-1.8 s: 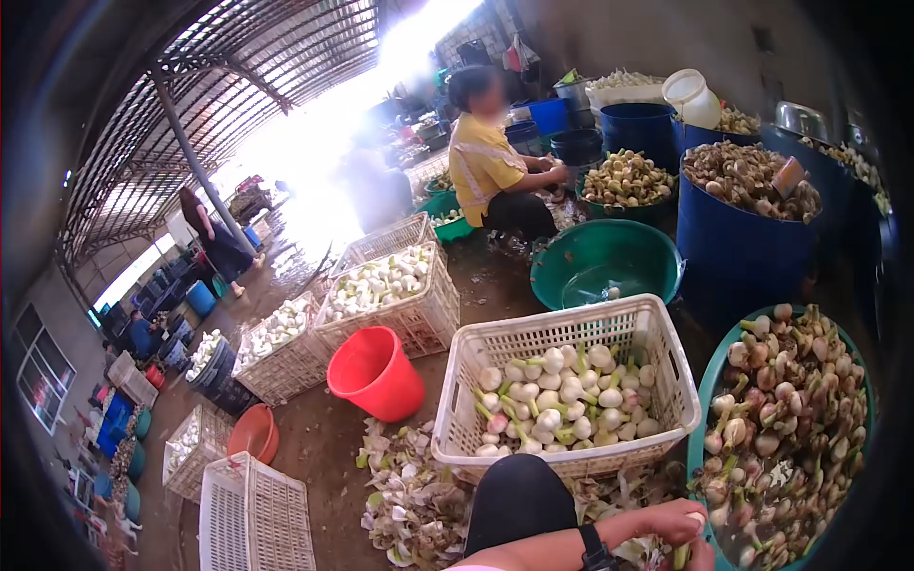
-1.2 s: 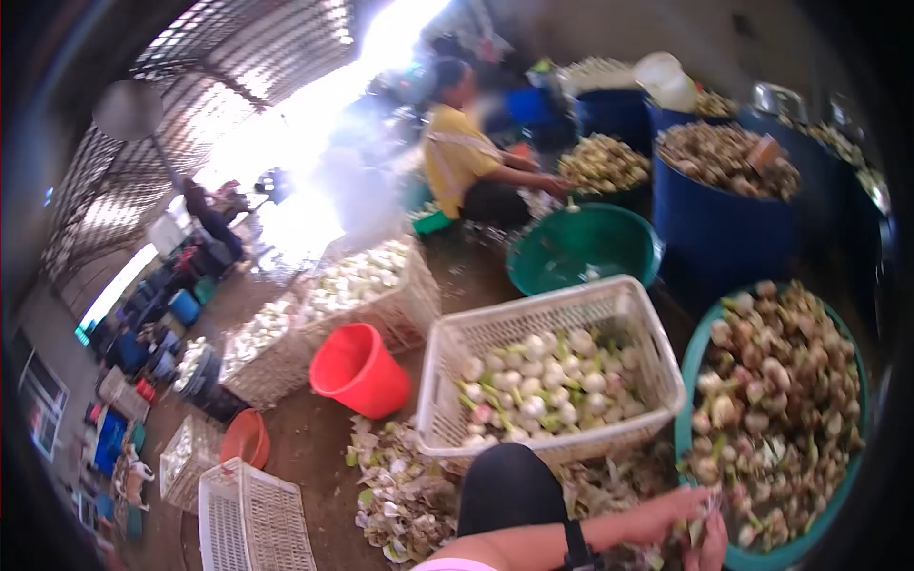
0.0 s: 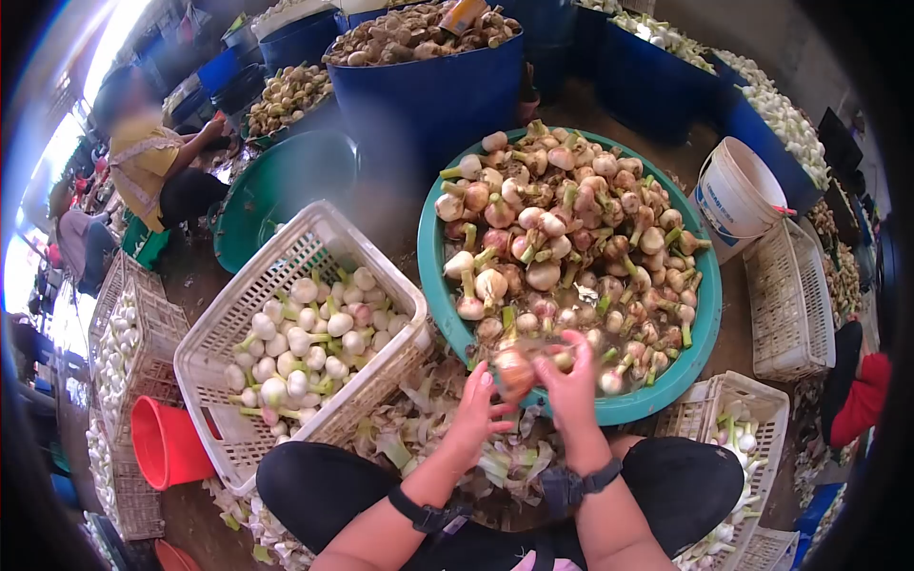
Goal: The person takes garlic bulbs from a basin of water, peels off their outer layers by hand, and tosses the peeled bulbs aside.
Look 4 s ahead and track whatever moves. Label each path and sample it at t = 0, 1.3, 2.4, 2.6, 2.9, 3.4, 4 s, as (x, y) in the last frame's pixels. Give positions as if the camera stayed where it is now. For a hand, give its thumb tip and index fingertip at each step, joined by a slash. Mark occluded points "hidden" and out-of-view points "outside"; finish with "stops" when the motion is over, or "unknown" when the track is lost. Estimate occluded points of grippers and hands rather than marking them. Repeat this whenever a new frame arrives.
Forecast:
large garlic bulb: (514, 370) (520, 409) (434, 382) (497, 395) (473, 407) (483, 427) (447, 375)
left hand: (484, 372)/(491, 367) (511, 440)/(519, 423) (401, 370)/(414, 382) (461, 389)/(463, 395) (461, 384)/(478, 385) (481, 397)/(500, 390) (423, 372)/(435, 366)
right hand: (538, 359)/(548, 340) (523, 401)/(511, 404) (511, 446)/(524, 426) (492, 424)/(502, 371) (491, 432)/(497, 404) (510, 420)/(500, 432) (569, 421)/(544, 418)

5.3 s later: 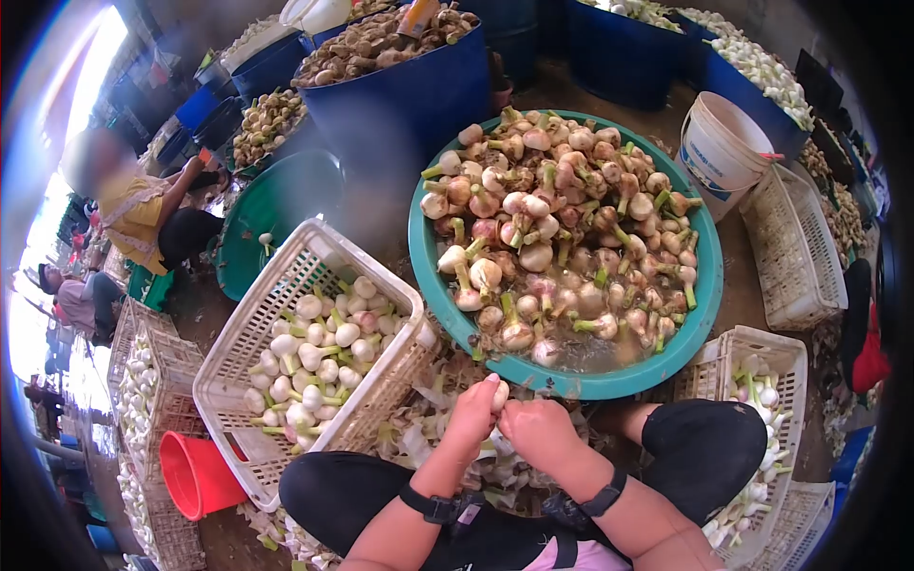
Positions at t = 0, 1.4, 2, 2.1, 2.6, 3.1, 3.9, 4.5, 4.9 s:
garlic bulb: (496, 395) (684, 427) hidden hidden hidden hidden hidden hidden hidden
garlic bulb: hidden hidden (502, 384) (477, 394) (500, 413) (469, 369) hidden hidden hidden
garlic bulb: (544, 351) (544, 351) (544, 351) (544, 351) (544, 351) (544, 351) (562, 347) (490, 398) (513, 405)
left hand: (491, 372)/(501, 392) (452, 367)/(463, 364) (494, 374)/(494, 355) (470, 372)/(475, 360) (504, 401)/(513, 376) (450, 368)/(457, 363) (484, 358)/(494, 359) (482, 379)/(502, 369) (508, 418)/(522, 384)
right hand: (505, 417)/(514, 418) (719, 362)/(659, 361) (525, 357)/(539, 325) (510, 384)/(513, 361) (523, 393)/(510, 410) (567, 390)/(548, 387) (578, 347)/(579, 363) (518, 391)/(501, 407) (531, 383)/(519, 389)

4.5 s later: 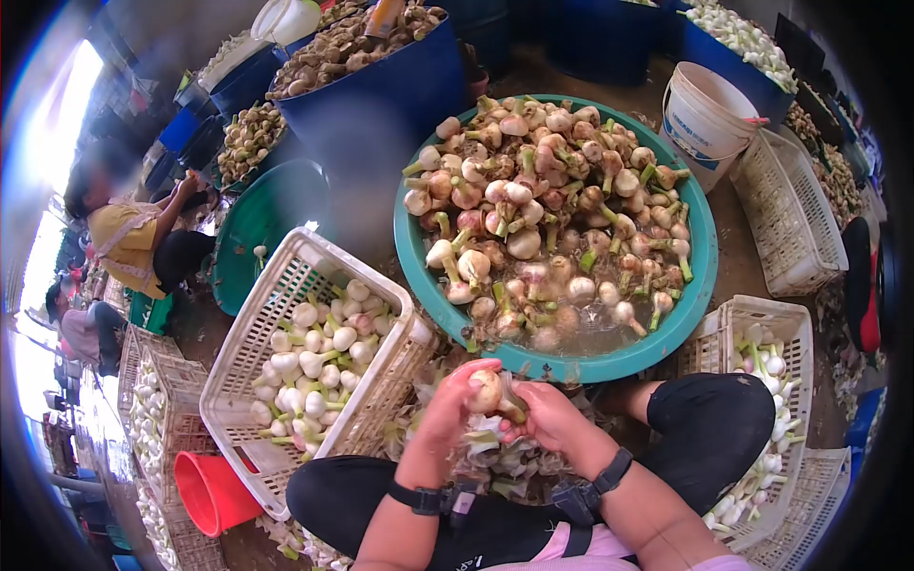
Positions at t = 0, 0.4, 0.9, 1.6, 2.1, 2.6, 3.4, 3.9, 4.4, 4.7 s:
garlic bulb: (484, 390) (510, 395) (423, 387) hidden hidden hidden hidden hidden hidden hidden
garlic bulb: (624, 313) (624, 313) (624, 313) (509, 357) (479, 388) (511, 392) (273, 333) hidden hidden hidden
garlic bulb: hidden hidden hidden hidden hidden hidden hidden (503, 362) (478, 385) (503, 386)
left hand: (473, 371)/(494, 359) (504, 409)/(514, 373) (411, 368)/(430, 368) (471, 354)/(496, 358) (473, 369)/(488, 359) (512, 409)/(517, 374) (350, 362)/(363, 354) (474, 349)/(502, 348) (468, 367)/(483, 361) (500, 403)/(507, 375)
right hand: (512, 381)/(497, 398) (525, 372)/(515, 379) (626, 353)/(615, 351) (526, 362)/(526, 370) (497, 386)/(491, 404) (520, 375)/(514, 384) (588, 316)/(609, 305) (518, 376)/(522, 384) (495, 381)/(489, 397) (519, 363)/(509, 371)

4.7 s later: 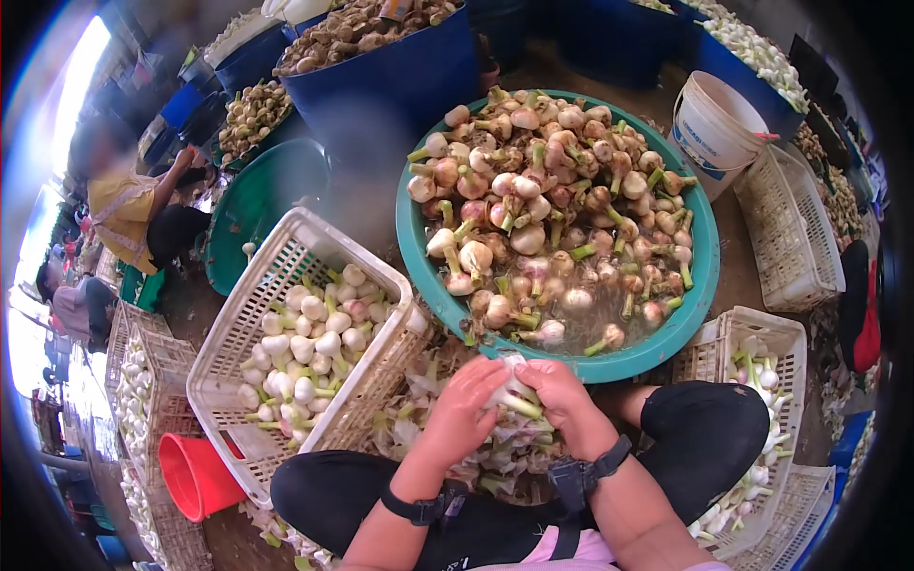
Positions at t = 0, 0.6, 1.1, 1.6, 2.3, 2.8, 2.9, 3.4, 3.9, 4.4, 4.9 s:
garlic bulb: (503, 383) (342, 369) hidden hidden hidden hidden hidden hidden hidden hidden hidden
garlic bulb: (613, 335) (613, 335) (552, 333) (469, 380) (483, 384) (494, 374) (479, 368) (470, 370) (485, 386) (303, 337) hidden
left hand: (499, 400)/(509, 372) (330, 359)/(343, 354) (461, 342)/(463, 335) (471, 359)/(479, 354) (487, 397)/(474, 344) (477, 374)/(476, 358) (463, 364)/(463, 355) (454, 362)/(450, 362) (478, 376)/(470, 375) (269, 387)/(304, 350) (473, 349)/(493, 345)
right hand: (519, 359)/(508, 367) (536, 410)/(546, 402) (557, 320)/(557, 311) (484, 394)/(497, 397) (501, 387)/(501, 373) (521, 373)/(515, 382) (503, 414)/(501, 410) (494, 411)/(487, 396) (500, 390)/(498, 378) (581, 318)/(596, 312) (502, 348)/(504, 315)

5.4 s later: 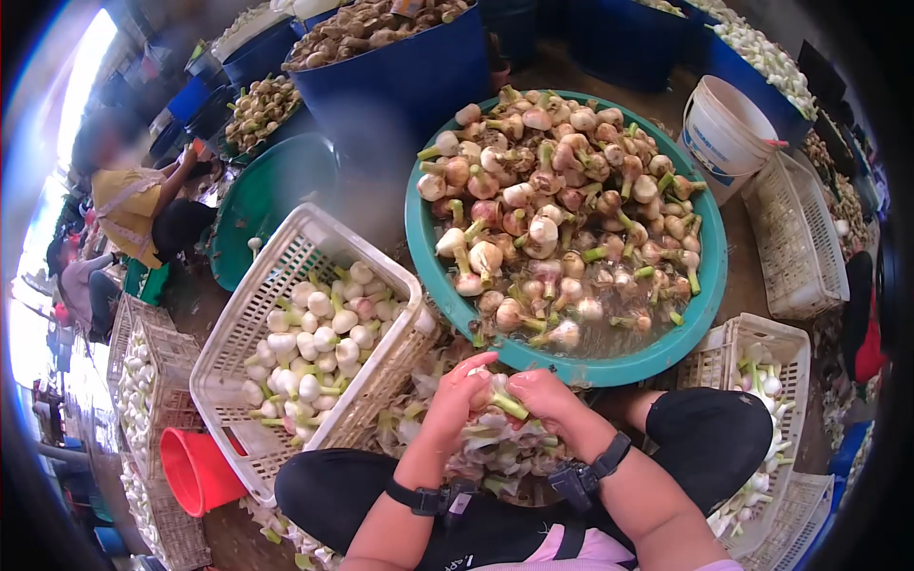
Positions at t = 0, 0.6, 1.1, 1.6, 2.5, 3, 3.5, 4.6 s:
garlic bulb: (490, 388) (482, 368) (496, 374) (451, 363) hidden hidden hidden hidden
garlic bulb: hidden (643, 333) (643, 333) (643, 333) (476, 381) (485, 393) (501, 389) (469, 384)
left hand: (484, 370)/(497, 362) (462, 364)/(466, 355) (485, 378)/(470, 370) (427, 354)/(437, 365) (465, 352)/(475, 353) (493, 379)/(494, 371) (501, 379)/(505, 364) (447, 362)/(443, 372)
right hand: (500, 388)/(501, 398) (520, 389)/(508, 398) (513, 384)/(501, 362) (538, 426)/(541, 415) (504, 380)/(499, 358) (505, 397)/(508, 409) (509, 397)/(505, 406) (506, 396)/(511, 398)

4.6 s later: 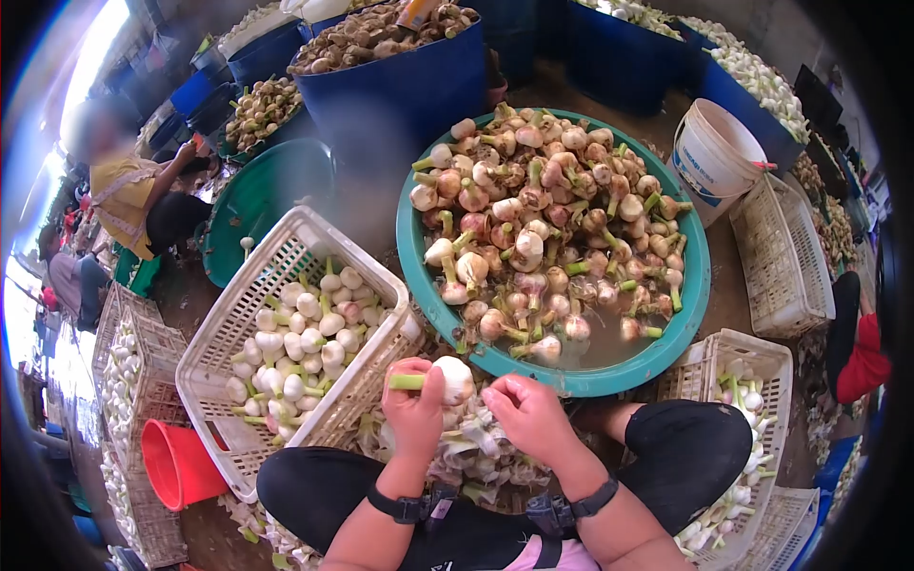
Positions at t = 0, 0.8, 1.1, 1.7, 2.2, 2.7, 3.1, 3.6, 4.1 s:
garlic bulb: (547, 348) (547, 348) (547, 348) (547, 348) (504, 363) (455, 379) (462, 386) (473, 393) (451, 362)
left hand: (430, 363)/(426, 372) (430, 363)/(431, 376) (423, 363)/(424, 371) (426, 368)/(429, 383) (359, 352)/(383, 357) (462, 360)/(457, 362) (475, 377)/(474, 370) (480, 384)/(482, 365) (422, 360)/(432, 358)
right hand: (486, 397)/(491, 400) (467, 393)/(467, 377) (493, 437)/(496, 430) (486, 427)/(487, 426) (535, 343)/(536, 339) (485, 397)/(485, 388) (489, 396)/(489, 406) (492, 393)/(488, 394) (505, 411)/(495, 410)

